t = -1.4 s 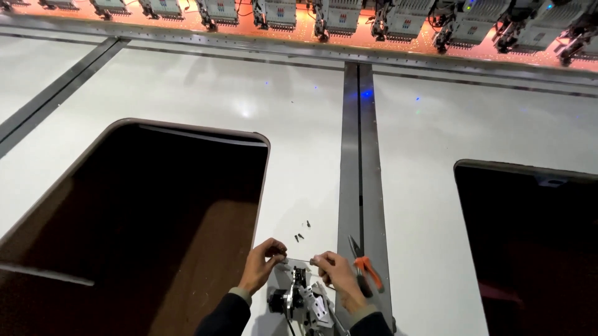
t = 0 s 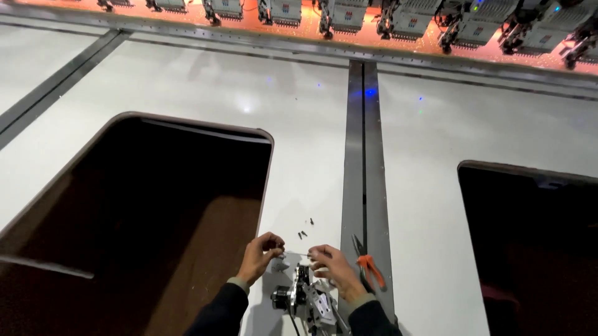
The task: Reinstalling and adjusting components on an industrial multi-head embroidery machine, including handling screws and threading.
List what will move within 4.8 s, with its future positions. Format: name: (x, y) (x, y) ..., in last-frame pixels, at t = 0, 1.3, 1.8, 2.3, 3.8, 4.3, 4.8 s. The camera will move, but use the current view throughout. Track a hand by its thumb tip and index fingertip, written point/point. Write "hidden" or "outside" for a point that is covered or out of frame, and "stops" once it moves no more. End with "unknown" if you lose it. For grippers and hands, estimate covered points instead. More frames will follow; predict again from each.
left hand: (281, 251)/(282, 246) (281, 248)/(286, 246) (279, 257)/(290, 243) (275, 258)/(277, 252) (273, 264)/(280, 259) stops
right hand: (312, 252)/(308, 253) (310, 257)/(308, 256) (309, 251)/(310, 253) (305, 254)/(304, 253) (303, 238)/(310, 251) (306, 242)/(305, 253) (311, 243)/(307, 245)

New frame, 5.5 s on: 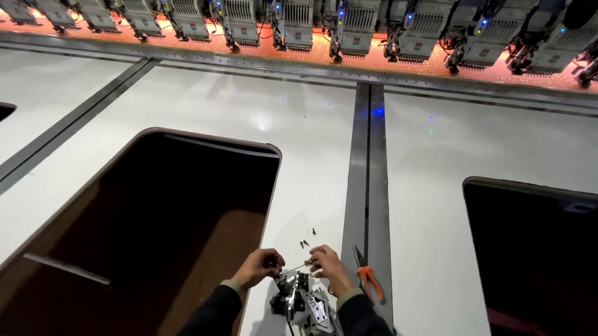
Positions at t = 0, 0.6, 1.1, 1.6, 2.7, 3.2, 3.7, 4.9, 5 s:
thin screwdriver: (308, 263) (309, 263) (311, 264) (314, 266) (331, 281) (327, 281) (325, 280) hidden hidden
long metal bracket assembly: (319, 311) (319, 311) (319, 311) (319, 311) (319, 311) (319, 311) (319, 311) (323, 320) (327, 319)
left hand: (274, 273)/(282, 267) (277, 274)/(281, 268) (280, 274)/(282, 269) (285, 272)/(286, 267) (305, 280)/(302, 279) (302, 270)/(309, 272) (303, 277)/(310, 270) (297, 302)/(307, 295) (298, 304)/(309, 297)
right hand: (316, 256)/(310, 254) (314, 254)/(310, 254) (314, 250)/(312, 261) (319, 256)/(314, 252) (330, 273)/(337, 270) (327, 274)/(333, 276) (329, 274)/(335, 275) outside/(340, 334) (342, 335)/(347, 331)

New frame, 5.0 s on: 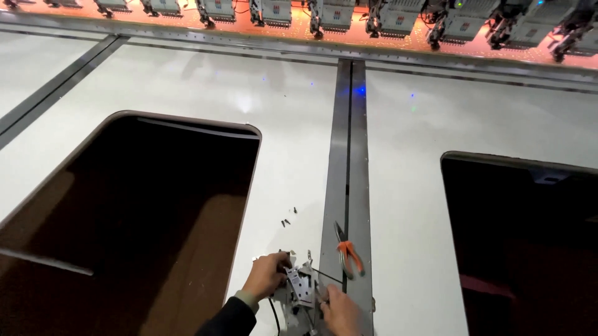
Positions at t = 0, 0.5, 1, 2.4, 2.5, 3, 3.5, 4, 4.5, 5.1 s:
thin screwdriver: hidden hidden hidden (334, 244) (336, 244) (338, 245) (339, 246) (342, 257) stops
long metal bracket assembly: (306, 289) (322, 294) (330, 313) stops
left hand: (279, 277)/(289, 270) (290, 280)/(296, 282) (296, 286)/(298, 284) (314, 263)/(313, 254) (315, 258)/(311, 251) (310, 258)/(305, 250) (313, 257)/(306, 251) (321, 253)/(314, 251) (324, 252)/(323, 244) (325, 251)/(322, 237)
right hand: (323, 305)/(327, 300) (343, 311)/(343, 301) (342, 334)/(347, 321) (340, 234)/(340, 234) (341, 234)/(341, 233) (345, 234)/(343, 233) (347, 235)/(347, 233) (343, 252)/(349, 250) (343, 254)/(346, 254) (345, 256)/(343, 251)

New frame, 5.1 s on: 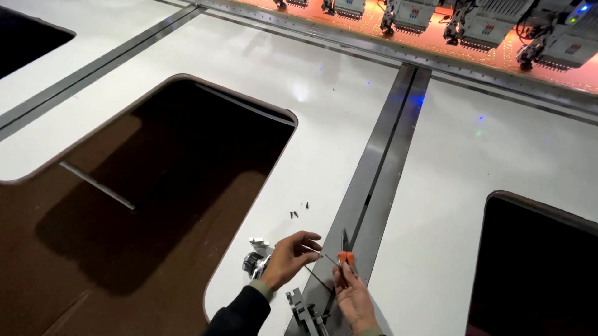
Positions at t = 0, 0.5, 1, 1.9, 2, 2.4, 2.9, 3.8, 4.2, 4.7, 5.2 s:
thin screwdriver: (339, 267) (350, 274) (359, 285) (355, 275) (355, 276) (351, 287) (346, 289) (345, 287) (348, 291) (352, 293) (344, 288)
small silver metal pin: hidden hidden hidden (321, 266) (319, 266) (331, 269) (336, 270) (340, 268) (337, 266) (334, 264) (330, 262)
left hand: (319, 255)/(320, 240) (311, 259)/(315, 254) (311, 252)/(316, 254) (319, 266)/(320, 267) (317, 266)/(320, 266) (327, 271)/(333, 267) (332, 273)/(337, 269) (337, 275)/(346, 267) (315, 256)/(320, 263) (320, 259)/(323, 258) (329, 263)/(333, 262)
right hand: (345, 266)/(344, 261) (359, 270)/(353, 267) (367, 279)/(364, 281) (357, 269)/(370, 272) (354, 269)/(369, 273) (355, 280)/(356, 286) (353, 283)/(348, 282) (352, 281)/(344, 283) (354, 285)/(346, 281) (359, 290)/(349, 286) (352, 284)/(345, 276)

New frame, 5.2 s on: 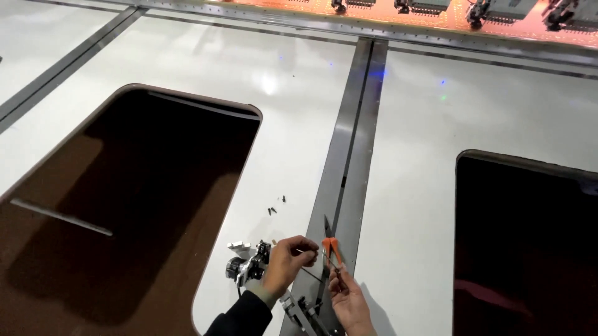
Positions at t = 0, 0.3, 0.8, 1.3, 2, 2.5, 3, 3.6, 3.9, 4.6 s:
thin screwdriver: (336, 273) (333, 272) (332, 274) (335, 270) (337, 271) (386, 283) (395, 288) (395, 288) (390, 283) (389, 310)
orange-handled needle-nose pliers: (330, 244) (330, 244) (330, 244) (330, 244) (330, 244) (330, 244) (330, 244) (350, 251) stops
long metal bracket assembly: (302, 315) (302, 315) (302, 315) (302, 315) (302, 315) (302, 315) (302, 315) (296, 319) (293, 321) (286, 304)
small silver metal pin: (317, 251) (313, 253) (310, 255) (307, 255) (305, 253) (297, 249) (290, 245) stops
left hand: (315, 252)/(319, 250) (310, 254)/(314, 252) (308, 256)/(312, 252) (304, 257)/(309, 255) (303, 256)/(306, 254) (311, 258)/(313, 251) (287, 293)/(304, 291) (284, 296)/(293, 294) (277, 299)/(292, 291) outside/(321, 331)
right hand: (343, 267)/(336, 260) (338, 267)/(335, 262) (337, 265)/(333, 265) (341, 263)/(349, 272) (343, 263)/(352, 271) (408, 287)/(403, 290) (322, 266)/(342, 250) (347, 276)/(361, 265) (385, 290)/(390, 272) (390, 314)/(391, 303)

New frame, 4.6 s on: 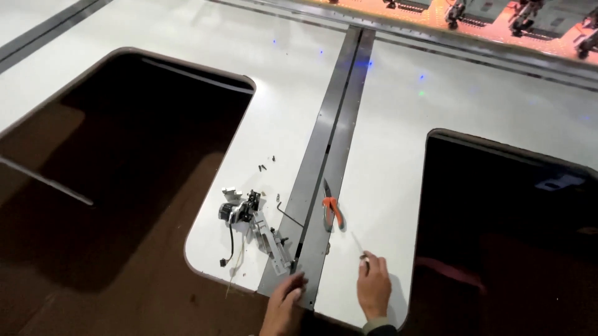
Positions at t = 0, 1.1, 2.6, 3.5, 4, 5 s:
thin screwdriver: (363, 255) (359, 218) hidden hidden hidden hidden
orange-handled needle-nose pliers: (330, 204) (330, 204) (320, 209) (314, 216) (318, 210) (318, 210)
left hand: (297, 290)/(303, 272) (297, 253)/(294, 233) (316, 277)/(321, 273) (319, 274)/(320, 265) (319, 274)/(320, 266) (318, 280)/(320, 264)
right hand: (364, 261)/(365, 253) (358, 224)/(362, 221) (329, 214)/(330, 205) (319, 218)/(323, 211) (323, 209)/(329, 211) (324, 209)/(327, 208)

